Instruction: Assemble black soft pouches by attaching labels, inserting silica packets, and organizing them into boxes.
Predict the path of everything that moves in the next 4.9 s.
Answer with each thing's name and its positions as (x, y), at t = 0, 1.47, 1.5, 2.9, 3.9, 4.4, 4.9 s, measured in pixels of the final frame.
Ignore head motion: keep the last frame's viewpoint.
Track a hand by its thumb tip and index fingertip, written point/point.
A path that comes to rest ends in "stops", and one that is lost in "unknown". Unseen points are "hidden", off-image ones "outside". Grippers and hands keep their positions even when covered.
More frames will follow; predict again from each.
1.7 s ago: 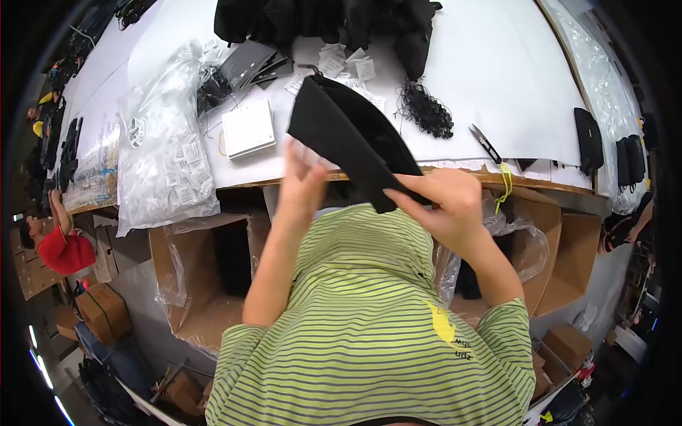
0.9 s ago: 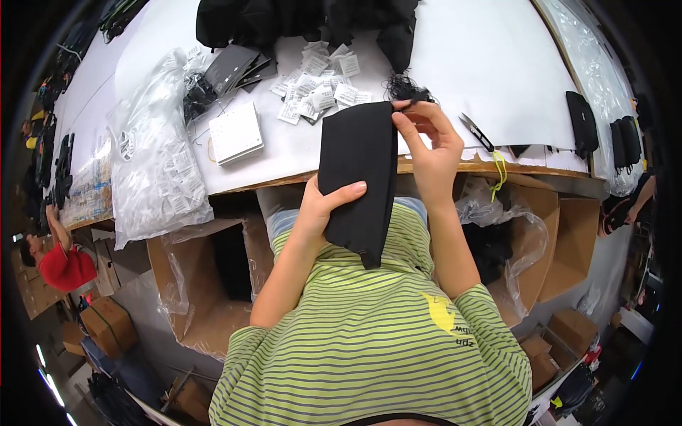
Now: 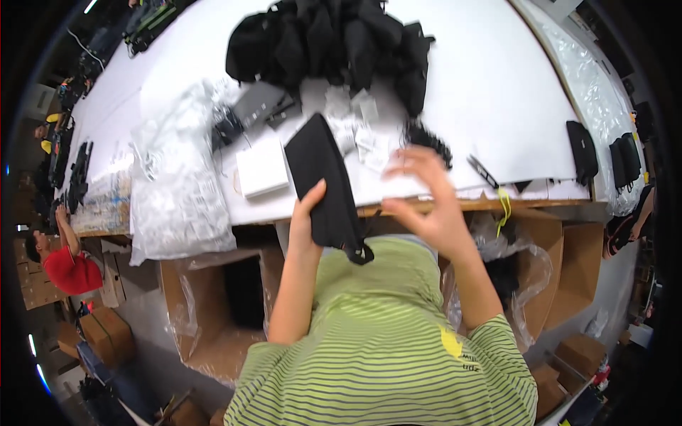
black zip pouch: (325, 186) (319, 215) (325, 212) (294, 235) (341, 219) (380, 218) (323, 218)
bunch of black pouches: (341, 43) (566, 267) (559, 282) hidden hidden hidden hidden
bunch of black pouches: (261, 51) (261, 51) (261, 51) (294, 42) (617, 219) hidden hidden
left hand: (319, 183)/(329, 173) (310, 204)/(323, 206) (314, 203)/(327, 206) (300, 240)/(304, 231) (338, 224)/(336, 205) (379, 230)/(372, 208) (317, 225)/(331, 216)
right hand: (385, 205)/(393, 177) (569, 296)/(569, 292) (564, 310)/(564, 306) (320, 56)/(296, 33) (595, 233)/(615, 227) (499, 259)/(502, 253) (373, 267)/(369, 249)

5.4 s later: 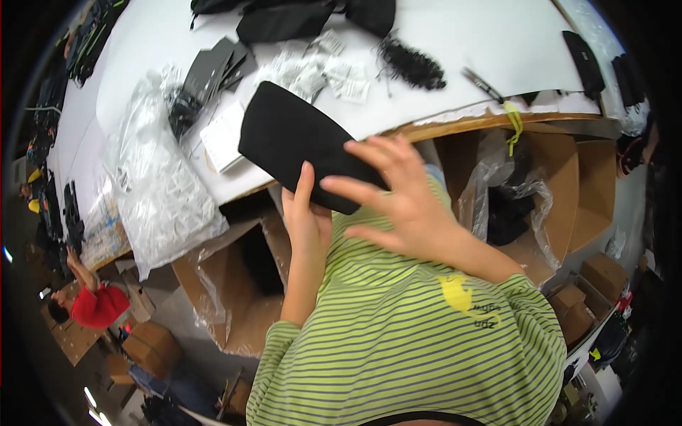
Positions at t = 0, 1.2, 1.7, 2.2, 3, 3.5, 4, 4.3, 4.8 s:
black zip pouch: (304, 147) (488, 7) (467, 15) stops
folded hang tag: hidden (225, 141) (225, 137) (224, 159) (319, 164) (322, 176) (339, 198) (343, 192) (411, 162)
black tag string: hidden hidden hidden (378, 78) (362, 105) (342, 154) (342, 149) (348, 167) (410, 136)
left hand: (295, 166)/(304, 148) (217, 154)/(203, 147) (230, 147)/(192, 149) (221, 162)/(210, 154) (325, 159)/(317, 152) (331, 170)/(320, 160) (317, 177)/(340, 176) (341, 174)/(338, 173) (332, 8)/(318, 1)
right hand: (361, 216)/(338, 181) (512, 43)/(515, 21) (394, 86)/(391, 83) (390, 91)/(391, 84) (364, 107)/(366, 105) (348, 156)/(356, 154) (362, 178)/(365, 170) (353, 177)/(358, 168) (405, 120)/(405, 126)

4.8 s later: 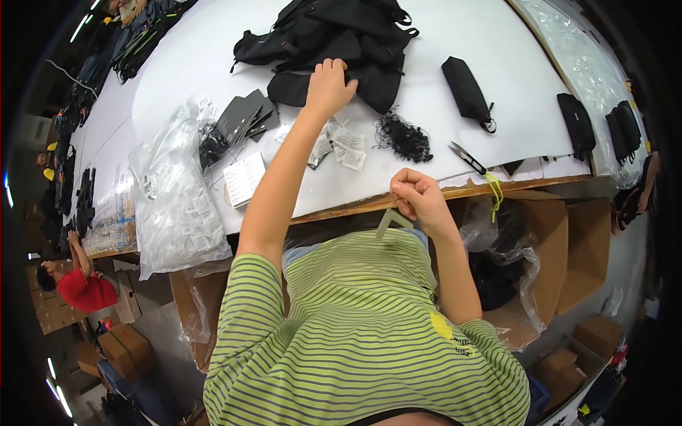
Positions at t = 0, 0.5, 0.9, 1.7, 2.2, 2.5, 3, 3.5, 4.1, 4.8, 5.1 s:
black zip pouch: (304, 89) (318, 112) (315, 118) (315, 118) (315, 118) (315, 118) (314, 143) (304, 152) (309, 157) stops
folded hang tag: (394, 220) (384, 192) (375, 191) (371, 216) (370, 224) (381, 226) (355, 215) (329, 204) (346, 193) (357, 189) (365, 195)
black tag string: (395, 198) (393, 174) (385, 166) (380, 197) (373, 212) (373, 200) (330, 187) (320, 192) (358, 204) (354, 204) (362, 214)
left hand: (352, 78)/(343, 70) (336, 176)/(349, 159) (379, 193)/(365, 174) (360, 199)/(369, 194) (364, 212)/(365, 204) (358, 199)/(363, 187) (320, 190)/(318, 180) (285, 193)/(287, 189) (351, 210)/(350, 213) (352, 208)/(342, 206) (360, 219)/(351, 214)
right hand: (392, 184)/(392, 190) (402, 152)/(401, 162) (394, 146)/(392, 154) (380, 205)/(377, 204) (376, 212)/(371, 216) (373, 210)/(372, 210) (340, 184)/(341, 183) (354, 192)/(352, 186) (363, 191)/(357, 186) (359, 200)/(354, 188) (365, 202)/(356, 193)

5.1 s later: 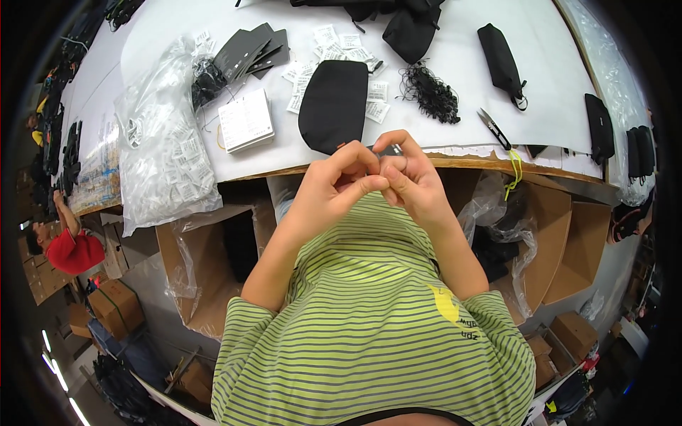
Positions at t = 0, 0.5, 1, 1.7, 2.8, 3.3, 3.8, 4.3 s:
black zip pouch: (334, 104) (337, 106) (346, 160) (326, 171) (342, 214) (370, 192) (364, 202) (376, 164)
folded hang tag: (388, 152) (384, 195) (377, 210) (369, 225) (415, 109) (360, 162) hidden hidden
white silica packet: hidden hidden hidden hidden (341, 110) (341, 110) (339, 110) (385, 168)
left hand: (380, 180)/(370, 173) (382, 201)/(379, 194) (317, 163)/(320, 155) (309, 175)/(302, 166) (331, 233)/(321, 225) (355, 209)/(354, 192) (349, 124)/(347, 111) (364, 164)/(367, 153)
right hand: (391, 161)/(379, 149) (362, 120)/(359, 125) (374, 151)/(383, 143) (378, 208)/(372, 175) (424, 101)/(410, 110) (371, 171)/(389, 167) (395, 224)/(403, 209) (411, 186)/(418, 176)

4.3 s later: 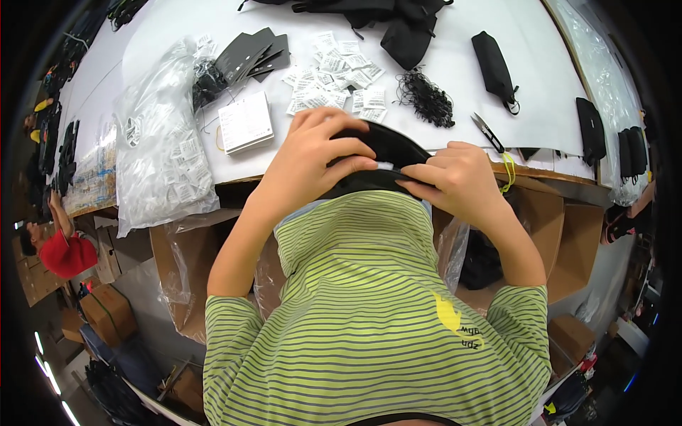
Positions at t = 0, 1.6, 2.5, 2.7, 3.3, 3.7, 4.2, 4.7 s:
black zip pouch: (375, 162) (353, 168) (313, 139) (311, 143) (336, 148) (364, 163) (489, 63) (508, 65)
left hand: (363, 164)/(366, 153) (353, 145)/(356, 140) (303, 116)/(326, 116) (296, 115)/(319, 115) (299, 139)/(321, 133) (317, 176)/(293, 137) (238, 131)/(225, 113) (227, 130)/(211, 131)
right hand: (408, 186)/(414, 176) (388, 139)/(393, 132) (342, 203)/(346, 193) (341, 206)/(346, 198) (372, 182)/(351, 153) (410, 163)/(412, 129) (524, 93)/(513, 95) (520, 80)/(527, 87)

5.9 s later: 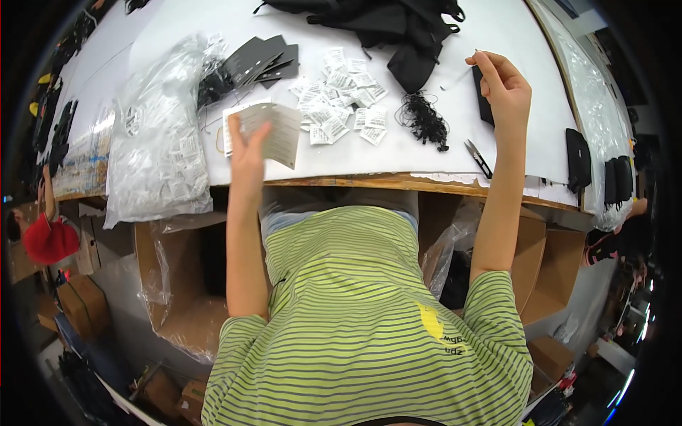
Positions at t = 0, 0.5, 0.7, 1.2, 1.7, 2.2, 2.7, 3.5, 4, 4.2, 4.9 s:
black zip pouch: (412, 64) (412, 64) (412, 64) (412, 64) (412, 64) (412, 64) (412, 64) (351, 124) (342, 121) (343, 123) (346, 118)
folded hang tag: (269, 133) (337, 170) (337, 173) (358, 179) (353, 177) (342, 174) (381, 183) (400, 191) (366, 196) (353, 197) (364, 176)
black tag string: (460, 72) (372, 151) (374, 162) (376, 156) (378, 157) (372, 155) (381, 162) (409, 177) (364, 182) (355, 182) (359, 171)
left hand: (266, 123)/(249, 112) (351, 154)/(340, 138) (347, 154)/(344, 150) (383, 195)/(347, 142) (380, 194)/(361, 151) (353, 170)/(360, 154) (378, 145)/(377, 147) (331, 78)/(339, 66) (349, 184)/(344, 181) (349, 182)/(347, 179) (347, 172)/(346, 173)
right hand: (475, 58)/(469, 62) (373, 157)/(375, 157) (375, 164)/(376, 166) (377, 162)/(378, 160) (378, 164)/(382, 158) (375, 160)/(380, 153) (388, 168)/(388, 169) (415, 187)/(412, 188) (380, 182)/(382, 180) (368, 188)/(368, 182) (390, 169)/(392, 169)

